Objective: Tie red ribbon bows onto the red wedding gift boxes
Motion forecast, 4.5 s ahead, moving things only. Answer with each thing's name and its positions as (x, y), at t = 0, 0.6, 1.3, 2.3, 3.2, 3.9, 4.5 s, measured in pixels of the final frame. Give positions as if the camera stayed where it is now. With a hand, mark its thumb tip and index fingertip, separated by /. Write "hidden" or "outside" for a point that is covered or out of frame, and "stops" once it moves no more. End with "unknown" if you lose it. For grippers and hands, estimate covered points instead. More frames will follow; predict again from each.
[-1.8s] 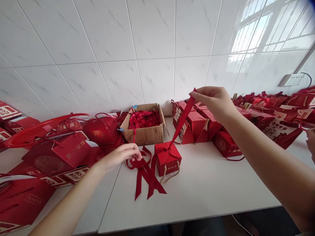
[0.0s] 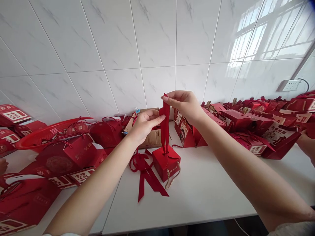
red satin ribbon: (165, 125) (177, 153) (169, 159) (167, 158) (164, 158) (165, 158) (166, 160)
left hand: (167, 116)/(165, 115) (154, 150)/(152, 148) (163, 155)/(162, 160) (156, 154)/(155, 159) (157, 155)/(157, 159) (157, 155)/(156, 158) (159, 157)/(152, 165)
right hand: (161, 98)/(163, 101) (194, 123)/(193, 117) (171, 176)/(166, 146) (169, 177)/(165, 149) (170, 161)/(173, 160) (171, 164)/(173, 158) (168, 176)/(165, 151)

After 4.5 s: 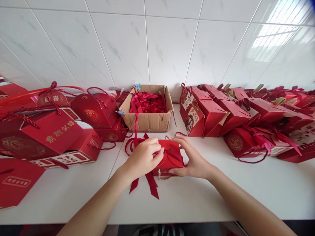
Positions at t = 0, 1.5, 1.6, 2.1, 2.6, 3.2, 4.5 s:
small red gift box with gold rope handles: (167, 159) (167, 161) (167, 161) (167, 160) (167, 158) (166, 160) (167, 184)
red satin ribbon: (170, 153) (165, 145) (165, 145) (167, 149) (168, 150) (168, 150) (173, 127)
left hand: (161, 149)/(152, 158) (162, 144)/(160, 153) (162, 144)/(160, 153) (162, 144)/(159, 153) (161, 145)/(153, 156) (135, 150)/(130, 162) (172, 87)/(173, 94)
right hand: (171, 173)/(169, 142) (172, 152)/(171, 153) (172, 152)/(171, 153) (175, 154)/(182, 157) (178, 150)/(186, 154) (216, 146)/(212, 146) (190, 86)/(183, 100)

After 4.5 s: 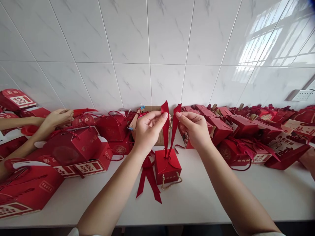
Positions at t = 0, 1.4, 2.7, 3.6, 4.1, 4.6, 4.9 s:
small red gift box with gold rope handles: (167, 167) (173, 155) stops
red satin ribbon: (170, 134) (180, 137) (182, 150) (176, 140) (175, 146) stops
left hand: (168, 114)/(169, 117) (172, 146)/(174, 146) (172, 146)/(173, 148) (177, 145)/(172, 147) (168, 140)/(168, 143) (171, 138)/(171, 140) (171, 138)/(171, 140)
right hand: (177, 113)/(175, 120) (198, 111)/(198, 115) (183, 140)/(189, 145) (183, 137)/(187, 135) (189, 151)/(190, 153) (177, 141)/(177, 143) (175, 143)/(176, 146)

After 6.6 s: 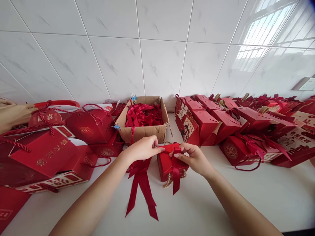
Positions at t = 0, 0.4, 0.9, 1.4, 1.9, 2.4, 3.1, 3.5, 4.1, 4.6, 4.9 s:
small red gift box with gold rope handles: (172, 165) (172, 166) (172, 167) (175, 165) (173, 164) (173, 168) (173, 169) (173, 169) (171, 172) (169, 170) (169, 175)
red satin ribbon: (174, 152) (173, 151) (175, 151) (177, 146) (175, 150) (173, 152) (170, 150) (170, 150) (168, 154) (170, 153) (170, 157)
left hand: (165, 148)/(156, 148) (162, 149)/(160, 147) (170, 149)/(173, 156) (184, 139)/(190, 143) (172, 130)/(169, 131) (172, 154)/(171, 154) (169, 152)/(166, 152) (169, 153)/(167, 152) (165, 150)/(166, 149) (167, 154)/(171, 153) (166, 155)/(171, 156)
right hand: (173, 154)/(174, 156) (173, 152)/(175, 153) (174, 155)/(169, 155) (171, 152)/(177, 162) (174, 149)/(177, 161) (174, 152)/(179, 163) (174, 152)/(171, 151) (173, 155)/(168, 154) (170, 154)/(168, 160) (172, 150)/(168, 158) (175, 157)/(173, 154)

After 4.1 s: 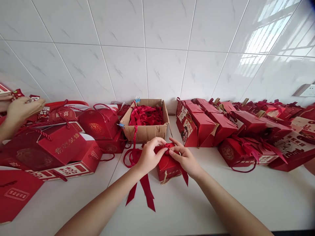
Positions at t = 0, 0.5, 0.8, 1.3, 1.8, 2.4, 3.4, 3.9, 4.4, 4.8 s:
red satin ribbon: (167, 150) (169, 150) (169, 153) (168, 157) (170, 158) (164, 159) (163, 159) (162, 163) stops
left hand: (164, 147)/(165, 146) (165, 151)/(169, 150) (165, 151)/(169, 152) (163, 152)/(169, 154) (162, 154)/(168, 153) (160, 156)/(161, 148) (161, 151)/(168, 149) (159, 151)/(165, 154) (159, 158)/(162, 158) (162, 158)/(163, 160)
right hand: (168, 150)/(166, 156) (170, 147)/(166, 154) (173, 153)/(171, 151) (175, 157)/(173, 150) (178, 173)/(173, 153) (170, 158)/(168, 157) (172, 158)/(164, 165) (173, 157)/(160, 166) stops

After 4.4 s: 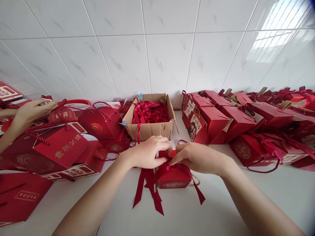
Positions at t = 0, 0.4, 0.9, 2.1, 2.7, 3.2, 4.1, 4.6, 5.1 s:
left hand: (165, 159)/(169, 160) (169, 159)/(170, 161) (171, 157)/(170, 161) (174, 154)/(172, 162) (170, 165)/(167, 163) (174, 157)/(170, 160) (168, 161)/(167, 158) (171, 156)/(169, 157) (166, 155)/(172, 148)
right hand: (181, 159)/(167, 169) (182, 159)/(167, 170) (181, 159)/(166, 170) (181, 158)/(167, 169) (182, 160)/(167, 171) (183, 160)/(166, 170) (182, 160)/(167, 170) (181, 160)/(167, 170) (181, 159)/(172, 158)

